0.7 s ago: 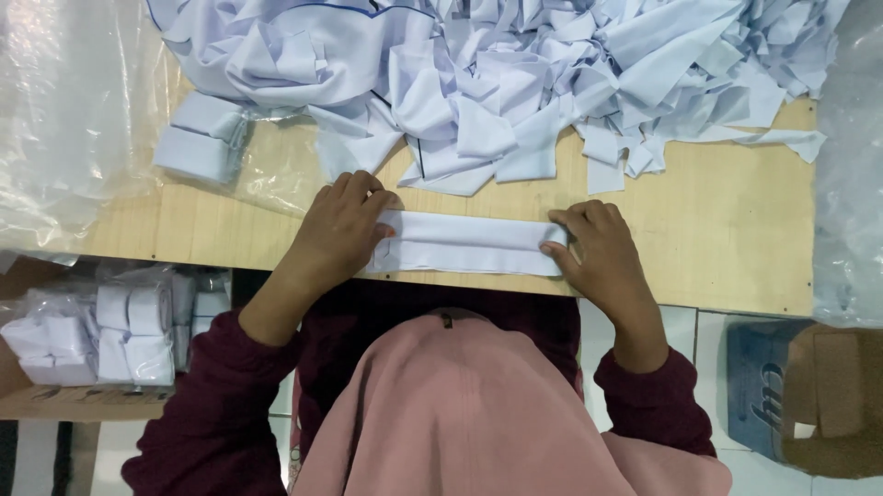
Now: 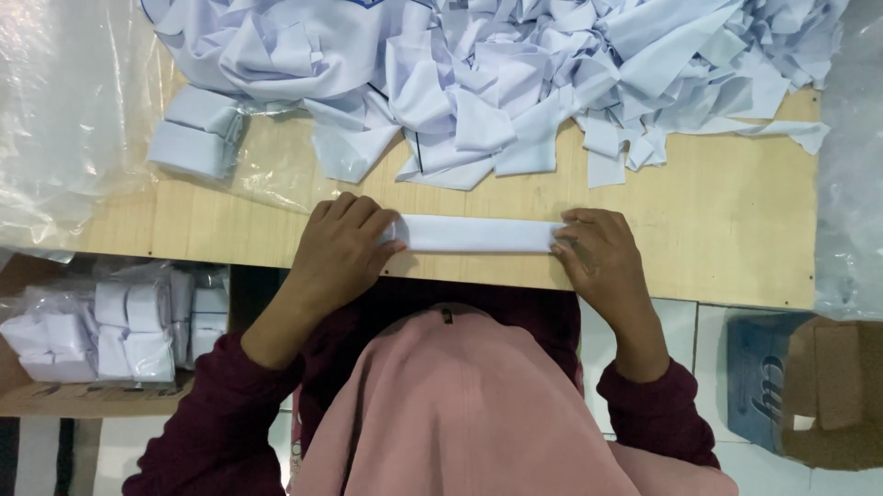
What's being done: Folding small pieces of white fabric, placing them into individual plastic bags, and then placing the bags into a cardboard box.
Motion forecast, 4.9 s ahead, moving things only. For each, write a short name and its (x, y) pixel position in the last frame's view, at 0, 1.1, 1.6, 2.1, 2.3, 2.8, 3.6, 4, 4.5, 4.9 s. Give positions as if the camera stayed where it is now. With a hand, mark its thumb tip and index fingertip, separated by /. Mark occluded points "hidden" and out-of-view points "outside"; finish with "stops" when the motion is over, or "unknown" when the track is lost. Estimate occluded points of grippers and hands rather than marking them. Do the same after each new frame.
white fabric strip: (475, 234) (482, 230) (489, 226) (499, 224) (513, 217) (518, 215) (518, 209) (511, 219) (517, 213) (517, 212)
left hand: (396, 246)/(393, 217) (400, 236)/(397, 226) (473, 235)/(480, 239) (494, 198)/(480, 235) (495, 173)/(481, 231) (482, 224)/(479, 223) (496, 218)/(483, 223) (514, 211)/(518, 210) (495, 220)/(501, 214) (504, 213)/(514, 196)
right hand: (553, 244)/(558, 232) (559, 223)/(572, 206) (563, 190)/(570, 168) (412, 277)/(391, 267) (456, 266)/(430, 252) (523, 238)/(522, 227) (469, 258)/(499, 234) (484, 254)/(497, 233) (493, 258)/(516, 229) (489, 253)/(510, 230)

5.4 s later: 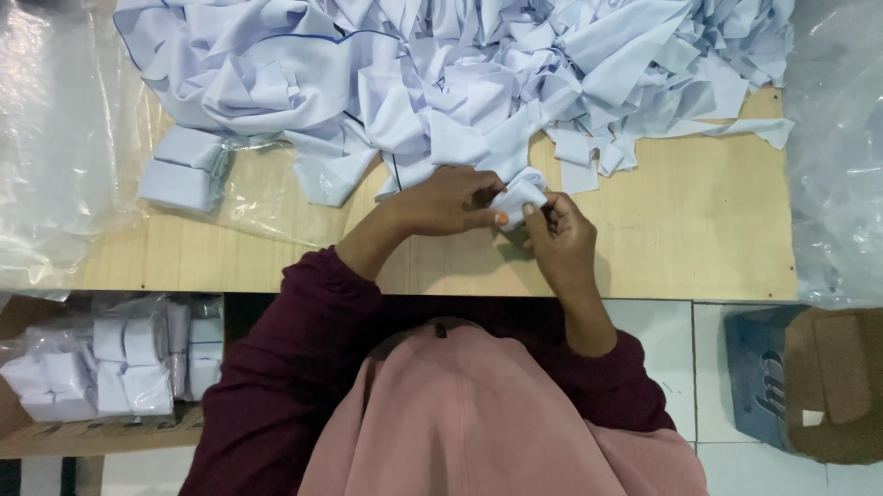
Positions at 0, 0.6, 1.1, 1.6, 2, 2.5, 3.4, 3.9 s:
white fabric strip: (520, 198) (526, 192) (468, 270) (463, 244) (467, 245) (450, 251) (419, 241) (393, 243)
clear plastic bag with folded fabric: (223, 180) (223, 180) (223, 180) (227, 188) (351, 234) (352, 241) (380, 231) (372, 234)
left hand: (501, 208)/(496, 202) (514, 201)/(502, 180) (465, 282)/(468, 255) (330, 229)/(315, 227) (438, 260)/(437, 266) (431, 234)/(437, 218) (451, 211)/(448, 199) (444, 202)/(439, 189)
right hand: (528, 208)/(529, 209) (530, 191)/(537, 181) (484, 282)/(482, 238) (485, 247)/(484, 231) (489, 256)/(491, 234) (473, 256)/(476, 230) (438, 241)/(451, 225) (439, 238)/(430, 237)

